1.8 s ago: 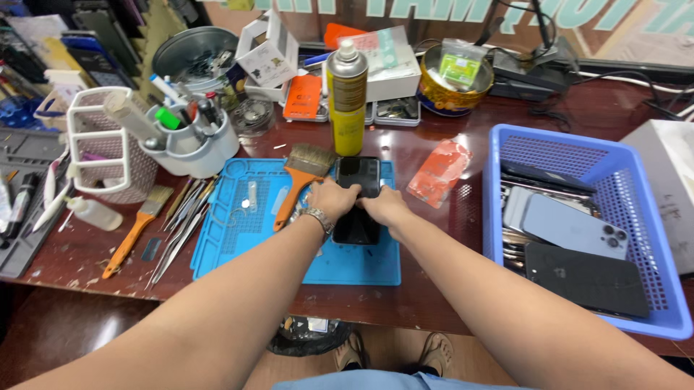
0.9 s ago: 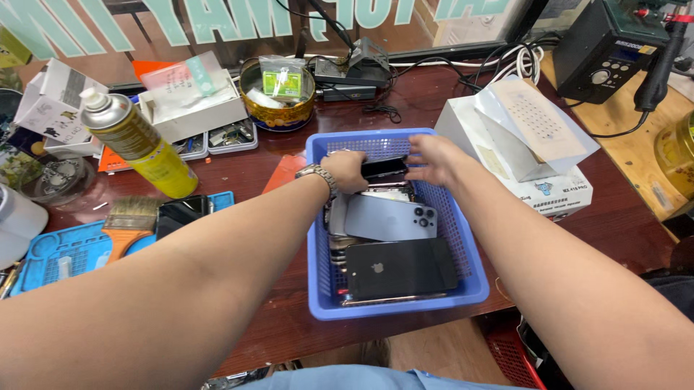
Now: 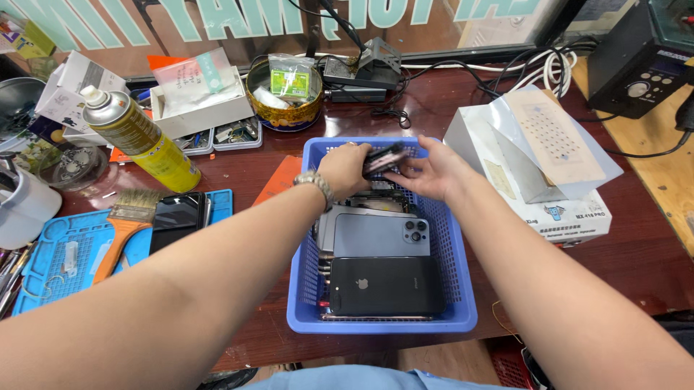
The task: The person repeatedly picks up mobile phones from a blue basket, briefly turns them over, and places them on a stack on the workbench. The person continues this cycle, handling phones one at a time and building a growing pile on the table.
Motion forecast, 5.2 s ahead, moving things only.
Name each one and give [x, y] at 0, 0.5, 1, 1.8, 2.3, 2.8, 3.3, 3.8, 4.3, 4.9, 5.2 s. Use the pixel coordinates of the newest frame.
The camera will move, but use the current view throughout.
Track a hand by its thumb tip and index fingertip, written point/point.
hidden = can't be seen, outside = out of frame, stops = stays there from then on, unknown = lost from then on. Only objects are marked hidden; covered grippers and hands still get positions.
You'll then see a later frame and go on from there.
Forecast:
phone stack topped by black iPhone with round sticker: [385, 159] [343, 131] [231, 171] [147, 210] [204, 225] [242, 230] [251, 249] stops
phone stack topped by light blue iPhone: [380, 235] [380, 235] [380, 235] [380, 235] [380, 235] [380, 235] [380, 235] [366, 236] [372, 232] [354, 167] [326, 171]
left hand: [371, 185]/[369, 155] [337, 126]/[342, 124] [166, 134]/[225, 139] [74, 188]/[130, 186] [155, 188]/[195, 192] [190, 194]/[223, 198] [201, 180]/[211, 174] [357, 216]/[349, 190] [355, 240]/[350, 208] [362, 172]/[355, 164] [340, 171]/[337, 161]
right hand: [419, 139]/[398, 148] [363, 136]/[351, 130] [247, 176]/[238, 165] [125, 214]/[132, 207] [135, 254]/[188, 213] [192, 260]/[238, 214] [232, 221]/[260, 194] [396, 224]/[407, 210] [387, 235]/[390, 195] [380, 143]/[382, 156] [339, 152]/[336, 156]

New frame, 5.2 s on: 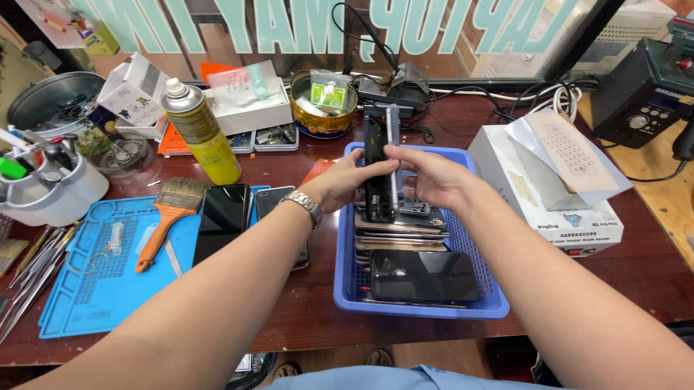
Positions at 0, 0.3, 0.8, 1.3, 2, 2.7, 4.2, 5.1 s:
phone stack topped by light blue iPhone: [382, 165] [368, 173] [368, 174] [352, 174] [255, 180] [223, 194] [279, 226] [316, 214]
left hand: [392, 167]/[383, 160] [364, 166]/[373, 169] [360, 183]/[371, 166] [343, 187]/[355, 169] [251, 190]/[269, 169] [235, 180]/[252, 182] [298, 178]/[272, 144] [408, 235]/[390, 193]
right hand: [392, 150]/[384, 155] [391, 153]/[380, 159] [350, 171]/[390, 145] [371, 162]/[363, 139] [333, 132]/[301, 137] [222, 211]/[260, 168] [281, 213]/[288, 209] [409, 195]/[422, 207]

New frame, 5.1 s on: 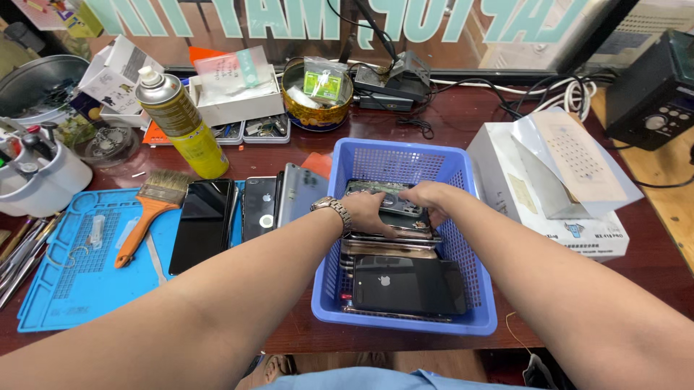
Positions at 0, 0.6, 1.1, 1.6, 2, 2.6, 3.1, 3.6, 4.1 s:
phone stack topped by dark gray iPhone X: [397, 208] [403, 200] [409, 174] [371, 175] [267, 194] [229, 215] [222, 228] [208, 248] [208, 248]
bare phone housing with round coil: hidden hidden [398, 199] [398, 199] [398, 199] [398, 199] [398, 199] [403, 200] [397, 184]
left hand: [395, 240]/[381, 194] [408, 252]/[390, 191] [392, 196]/[389, 179] [367, 155]/[375, 156] [288, 161]/[295, 171] [244, 198]/[242, 198] [247, 185]/[244, 178] [377, 195]/[377, 185] [379, 213]/[376, 177]
right hand: [401, 195]/[415, 207] [409, 185]/[411, 197] [436, 157]/[428, 174] [417, 148]/[394, 154] [283, 190]/[292, 177] [239, 210]/[285, 194] [245, 207]/[278, 194] [418, 190]/[422, 195] [414, 164]/[405, 174]

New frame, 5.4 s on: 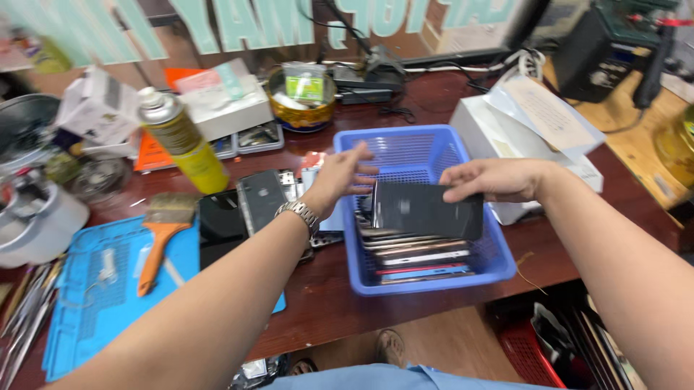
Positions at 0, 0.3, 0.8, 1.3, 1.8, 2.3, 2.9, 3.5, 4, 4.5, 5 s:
large black iPhone housing: [426, 210] [284, 182] [186, 207] [219, 195] [268, 198] [276, 193] stops
phone stack topped by pale gold iPhone: [396, 232] [396, 232] [396, 232] [396, 232] [396, 232] [397, 217] [414, 209] [404, 197] [402, 160] [289, 203] [205, 224]
left hand: [363, 145]/[371, 157] [270, 169]/[271, 159] [137, 173]/[199, 169] [198, 167]/[233, 167] [258, 186]/[246, 192] [387, 209]/[385, 184] [400, 227]/[405, 198] [394, 204]/[398, 178] [384, 135]/[378, 142] [270, 166]/[292, 175] [196, 191]/[208, 200]
right hand: [444, 197]/[436, 193] [301, 186]/[297, 178] [230, 171]/[224, 182] [215, 218]/[229, 198] [285, 205]/[292, 185] [419, 200]/[420, 179] [435, 233]/[412, 193] [418, 209]/[415, 186] [408, 164]/[395, 171] [274, 138]/[310, 159] [199, 225]/[204, 230]

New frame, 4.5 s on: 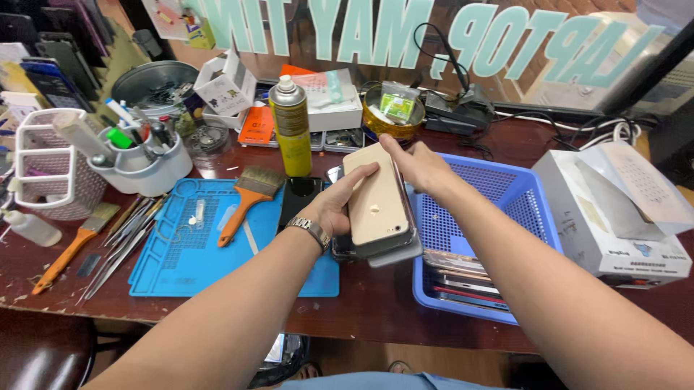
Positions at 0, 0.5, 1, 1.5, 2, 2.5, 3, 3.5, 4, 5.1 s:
phone stack topped by pale gold iPhone: [378, 202] [290, 201] [251, 204] [257, 211] stops
stack of multicolored open phone housings: [464, 282] [464, 282] [464, 282] [464, 282] [464, 282] [490, 287] [497, 282] [481, 270] [498, 254] [273, 203]
left hand: [375, 163]/[386, 177] [292, 171]/[296, 181] [259, 184]/[242, 186] [259, 189]/[230, 176] [373, 162]/[373, 157] [478, 302]/[487, 270] [474, 297]/[487, 270] [455, 289]/[461, 249] [488, 212]/[471, 164] [265, 165]/[275, 178]
right hand: [385, 140]/[403, 168] [292, 199]/[291, 206] [265, 197]/[275, 191] [266, 205]/[273, 195] [378, 172]/[380, 167] [505, 260]/[492, 258] [503, 262]/[487, 255] [493, 297]/[485, 242] [506, 257]/[492, 242] [273, 186]/[270, 192]

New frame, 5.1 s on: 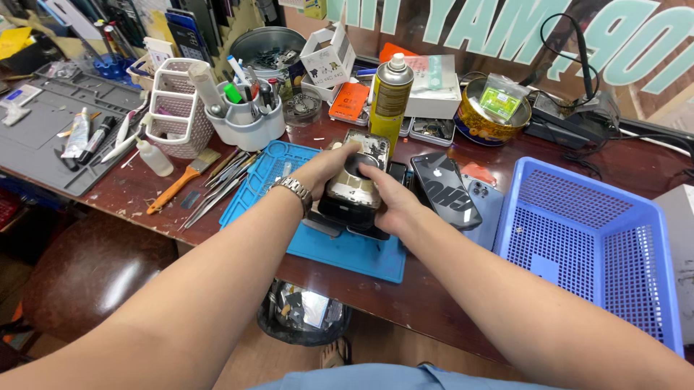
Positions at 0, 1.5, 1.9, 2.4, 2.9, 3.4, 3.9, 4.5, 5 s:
stack of multicolored open phone housings: [356, 182] [283, 168] stops
glossy rose gold iPhone housing: hidden hidden [285, 120] [411, 138] [586, 187] [543, 188] [570, 187] [559, 204] [578, 205]
blue plastic basket: [586, 255] [586, 255] [586, 255] [586, 255] [581, 274] [572, 275] [582, 273] stops
left hand: [358, 144]/[362, 158] [299, 148]/[267, 146] [258, 94]/[289, 102] [391, 111]/[412, 121] [536, 175]/[531, 167] [520, 191]/[520, 179] [529, 183]/[527, 178] [541, 240]/[536, 219] [568, 219]/[561, 209]
right hand: [362, 166]/[355, 171] [295, 161]/[289, 156] [306, 120]/[306, 114] [433, 144]/[430, 138] [604, 196]/[599, 194] [541, 197]/[554, 200] [597, 202]/[597, 200] [594, 206]/[602, 197] [603, 206]/[607, 210]

